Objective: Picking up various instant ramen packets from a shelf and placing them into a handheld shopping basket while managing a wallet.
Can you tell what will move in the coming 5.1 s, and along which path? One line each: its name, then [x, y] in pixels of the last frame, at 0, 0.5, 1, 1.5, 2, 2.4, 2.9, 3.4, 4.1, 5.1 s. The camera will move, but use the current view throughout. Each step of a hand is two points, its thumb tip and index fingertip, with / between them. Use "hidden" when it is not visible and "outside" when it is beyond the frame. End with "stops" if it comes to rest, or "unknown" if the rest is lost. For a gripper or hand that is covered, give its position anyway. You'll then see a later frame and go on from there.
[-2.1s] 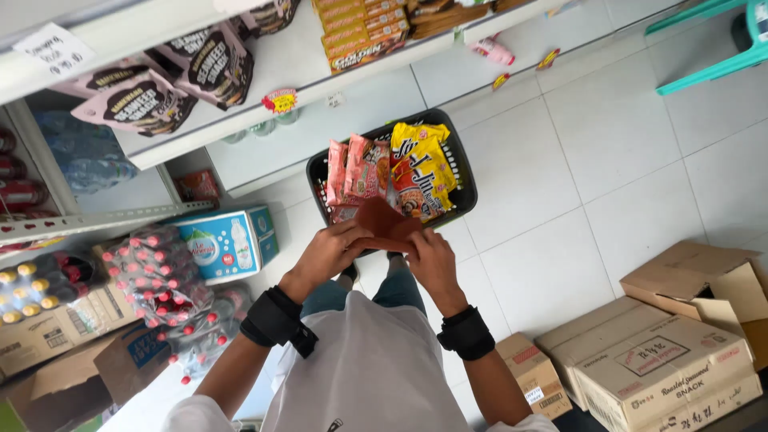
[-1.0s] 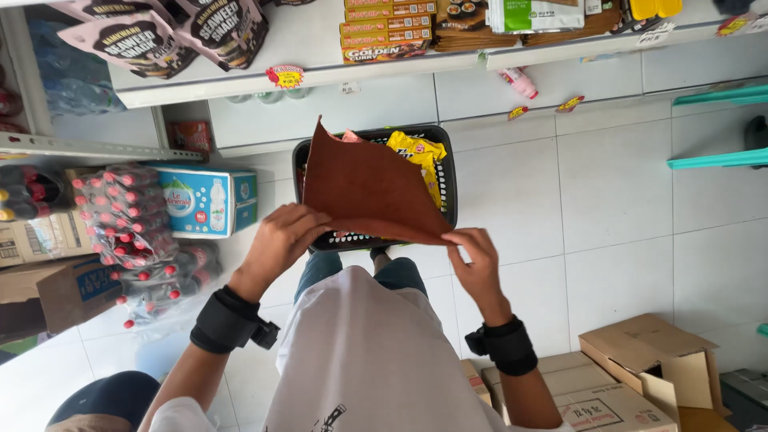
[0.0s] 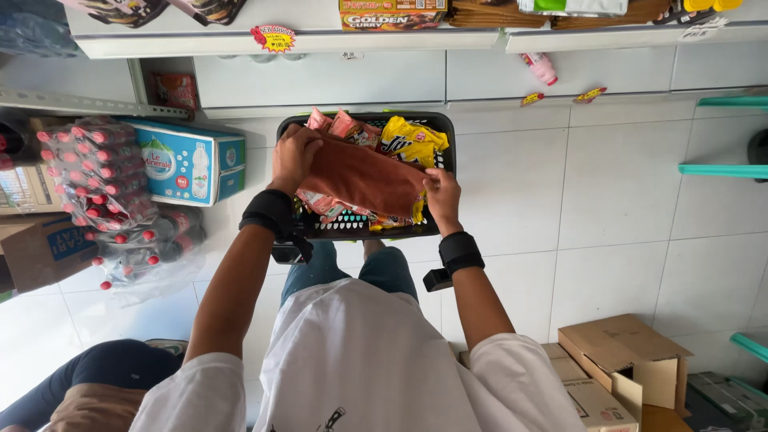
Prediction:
brown cloth: [362, 178] [361, 180] [360, 186] [364, 191] [362, 194] [341, 202] [306, 245] [304, 297] [204, 300] [334, 232]
left hand: [321, 142]/[318, 137] [321, 157]/[321, 138] [323, 159]/[327, 132] [322, 176]/[312, 169] [288, 195]/[286, 182] [210, 197]/[197, 187] [44, 205]/[50, 196] [49, 312]/[28, 286] outside [198, 152]/[200, 145]
right hand: [424, 178]/[428, 170] [413, 183]/[428, 163] [420, 182]/[428, 165] [421, 200]/[428, 202] [453, 204]/[464, 202] [481, 210]/[484, 197] [527, 241]/[522, 227] [582, 298]/[584, 286] [458, 341]/[457, 340] [472, 244]/[478, 242]

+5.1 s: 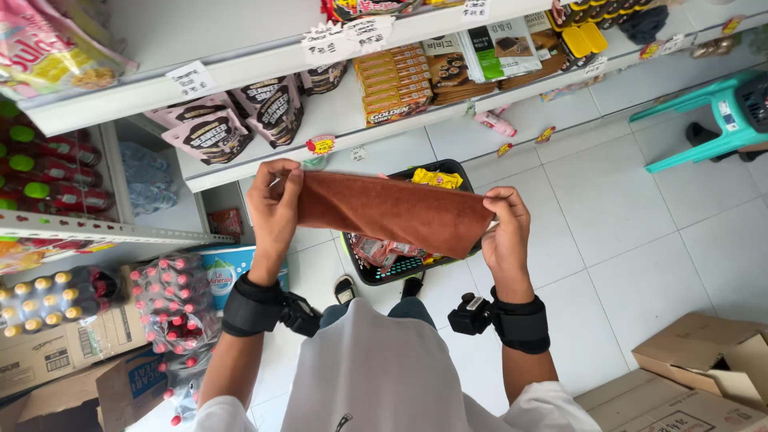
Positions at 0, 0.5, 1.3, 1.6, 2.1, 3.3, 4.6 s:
brown cloth: [391, 211] [415, 213] [462, 173] [463, 188] [473, 177] [497, 127] [428, 238]
left hand: [299, 171]/[298, 169] [348, 183]/[350, 179] [470, 198]/[467, 169] [459, 199]/[460, 174] [451, 161]/[458, 146] [444, 100]/[454, 84] [400, 220]/[395, 212]
right hand: [490, 200]/[493, 195] [488, 213]/[491, 211] [463, 207]/[465, 193] [487, 203]/[486, 192] [505, 185]/[516, 178] [531, 129]/[543, 122] [438, 228]/[426, 222]

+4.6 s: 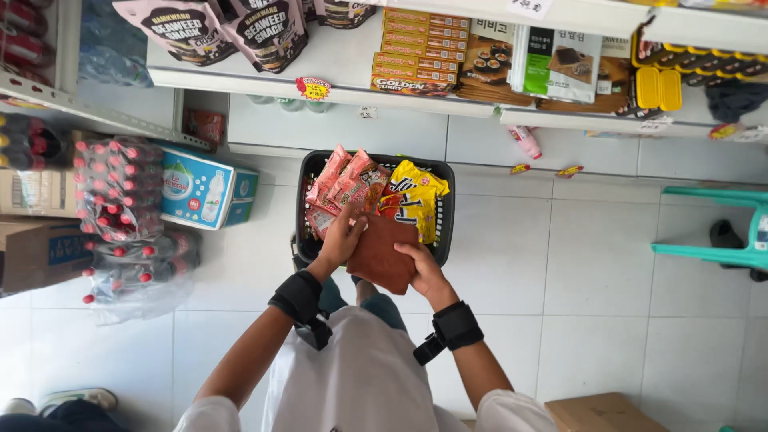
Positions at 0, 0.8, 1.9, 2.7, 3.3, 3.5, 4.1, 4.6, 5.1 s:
brown cloth: [384, 252] [428, 247] [428, 201] [305, 267] [349, 258] [350, 276] [410, 289] [389, 316] [314, 332]
yellow Jin Ramen packet: [406, 211] [396, 233] [390, 199] [309, 170] [321, 198] [331, 206] [332, 241] [321, 255] [307, 285]
left hand: [362, 222]/[360, 210] [386, 234]/[373, 227] [382, 248]/[380, 192] [247, 233]/[306, 193] [261, 235]/[325, 216] [259, 247]/[323, 217] [259, 206]/[307, 221] [284, 385]/[260, 278] [304, 292]/[348, 242]
right hand: [397, 247]/[390, 233] [430, 249]/[434, 239] [413, 215]/[435, 174] [258, 338]/[252, 291] [273, 325]/[290, 260] [293, 340]/[317, 229] [355, 292]/[380, 233] [339, 333]/[380, 327] [291, 406]/[305, 310]

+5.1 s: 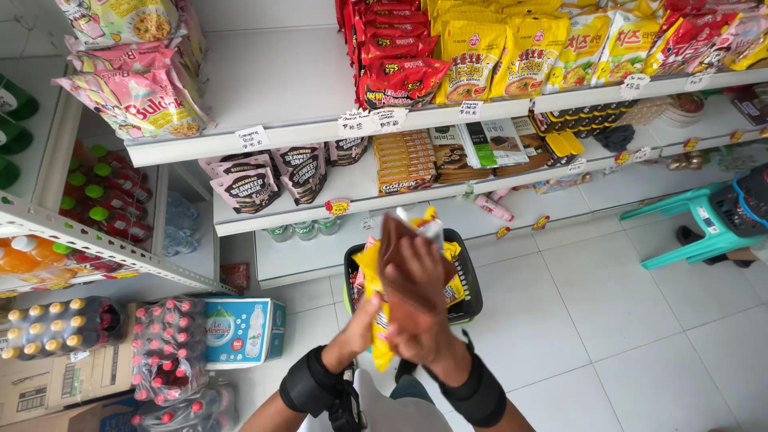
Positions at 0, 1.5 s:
yellow Jin Ramen packet: [382, 288] [462, 243]
left hand: [379, 299]/[397, 267] [455, 225]/[411, 192]
right hand: [407, 320]/[398, 259] [485, 244]/[458, 243]

